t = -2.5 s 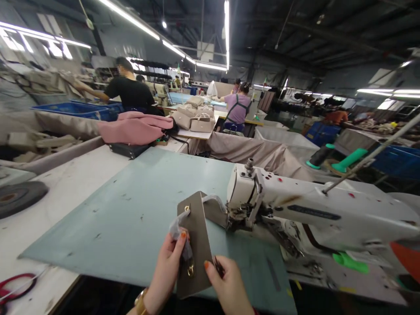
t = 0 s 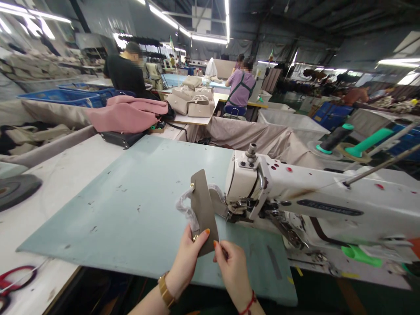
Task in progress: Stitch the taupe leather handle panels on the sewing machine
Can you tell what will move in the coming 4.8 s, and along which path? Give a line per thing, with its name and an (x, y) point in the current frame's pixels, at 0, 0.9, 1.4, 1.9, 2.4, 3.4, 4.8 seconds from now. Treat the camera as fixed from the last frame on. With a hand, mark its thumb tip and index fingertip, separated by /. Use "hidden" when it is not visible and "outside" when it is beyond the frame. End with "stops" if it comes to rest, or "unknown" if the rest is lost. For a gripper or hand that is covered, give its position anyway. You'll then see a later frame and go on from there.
taupe leather handle panel: (203, 213) (218, 191) (220, 193) (217, 190) (218, 189) (208, 188) (203, 224)
small metal thread snips: (223, 252) (236, 223) (236, 226) (236, 223) (235, 224) (233, 245) (245, 251)
left hand: (208, 230)/(205, 222) (226, 204)/(222, 197) (226, 215)/(224, 218) (225, 213)/(224, 216) (225, 209)/(224, 212) (224, 208)/(222, 214) (221, 209)/(221, 220)
right hand: (217, 242)/(218, 262) (229, 216)/(226, 228) (229, 219)/(227, 232) (229, 217)/(227, 230) (228, 218)/(225, 229) (225, 240)/(226, 253) (238, 242)/(236, 258)

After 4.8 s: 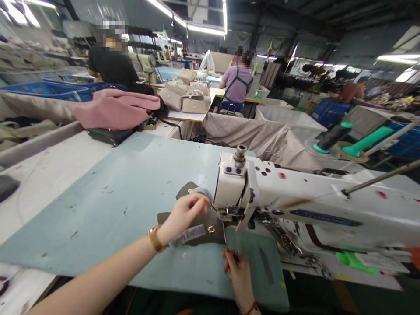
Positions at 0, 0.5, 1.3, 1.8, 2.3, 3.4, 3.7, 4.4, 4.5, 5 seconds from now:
taupe leather handle panel: (194, 230) (194, 230) (185, 228) (189, 227) (189, 228) (182, 223) (185, 218) stops
taupe leather handle panel: (194, 193) (175, 198) (121, 230) (98, 244) hidden hidden hidden hidden hidden hidden
small metal thread snips: (236, 257) hidden hidden hidden (236, 244) (225, 239) stops
left hand: (208, 215)/(209, 226) (180, 192)/(186, 187) (116, 227)/(125, 213) (125, 204)/(129, 197) (192, 264)/(202, 252) (208, 232)/(212, 213) (211, 226)/(211, 213) (208, 218)/(208, 210) stops

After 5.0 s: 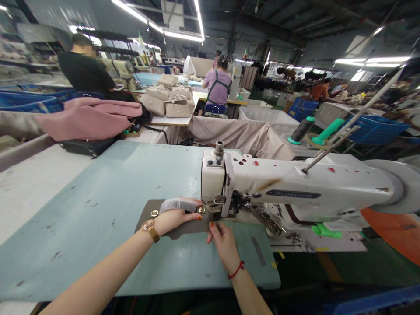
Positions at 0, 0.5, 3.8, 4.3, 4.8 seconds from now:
taupe leather handle panel: (177, 217) (176, 215) (182, 230) (180, 226) (175, 228)
small metal thread snips: (219, 228) (218, 229) (223, 238) (208, 218) (208, 220)
left hand: (200, 214)/(201, 207) (201, 216)/(201, 208) (207, 208)/(206, 224) (205, 202)/(208, 196) (207, 210)/(212, 206)
right hand: (212, 222)/(210, 240) (211, 222)/(211, 236) (217, 232)/(214, 242) (203, 212)/(195, 223) (202, 212)/(197, 216)

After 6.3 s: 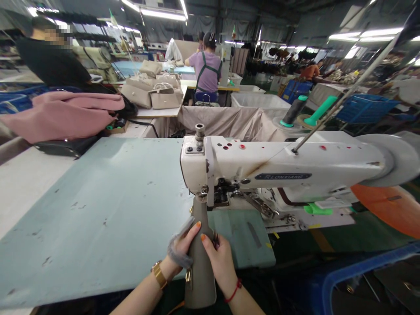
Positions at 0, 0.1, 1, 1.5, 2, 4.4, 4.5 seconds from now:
taupe leather handle panel: (200, 253) (200, 253) (196, 239) (197, 227) (194, 220) (183, 211) (183, 211)
small metal thread snips: (216, 241) (216, 240) (213, 225) (212, 213) (211, 209) stops
left hand: (197, 226)/(203, 222) (197, 224)/(203, 223) (198, 212)/(200, 207) (198, 202)/(200, 195) (198, 197)/(201, 191) (199, 199)/(205, 195) (199, 199)/(205, 195)
right hand: (203, 234)/(201, 240) (203, 234)/(201, 240) (201, 221)/(199, 226) (201, 210)/(198, 214) (201, 205)/(199, 208) (204, 203)/(198, 214) (204, 204)/(198, 214)

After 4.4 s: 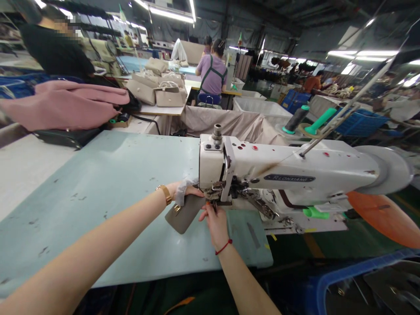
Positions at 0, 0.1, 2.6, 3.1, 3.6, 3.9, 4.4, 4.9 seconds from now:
taupe leather handle panel: (188, 207) (189, 207) (188, 203) (196, 212) (197, 210) (197, 207) stops
small metal thread snips: (214, 207) (214, 207) (217, 236) (214, 211) (214, 213) (214, 210) (214, 209) (218, 215)
left hand: (205, 196)/(210, 193) (205, 197)/(210, 193) (201, 192)/(206, 185) (202, 198)/(207, 195) (202, 200)/(206, 195) (202, 197)/(206, 193) stops
right hand: (209, 201)/(202, 212) (209, 201)/(202, 212) (210, 232)/(206, 241) (205, 208)/(207, 218) (206, 212)/(204, 219) (206, 208)/(205, 216) (206, 206)/(205, 214) (208, 212)/(211, 222)

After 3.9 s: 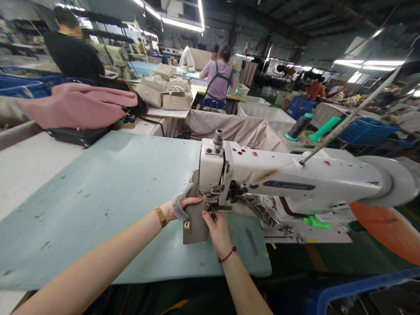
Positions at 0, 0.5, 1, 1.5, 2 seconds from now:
small metal thread snips: (213, 214) (213, 213) (216, 220) (229, 211) (228, 211)
left hand: (201, 201)/(205, 196) (201, 199)/(206, 195) (202, 199)/(205, 194) (205, 205)/(203, 201) (205, 210)/(201, 203)
right hand: (205, 212)/(203, 220) (205, 210)/(204, 218) (207, 216)/(209, 226) (219, 210)/(221, 220) (218, 210)/(223, 222)

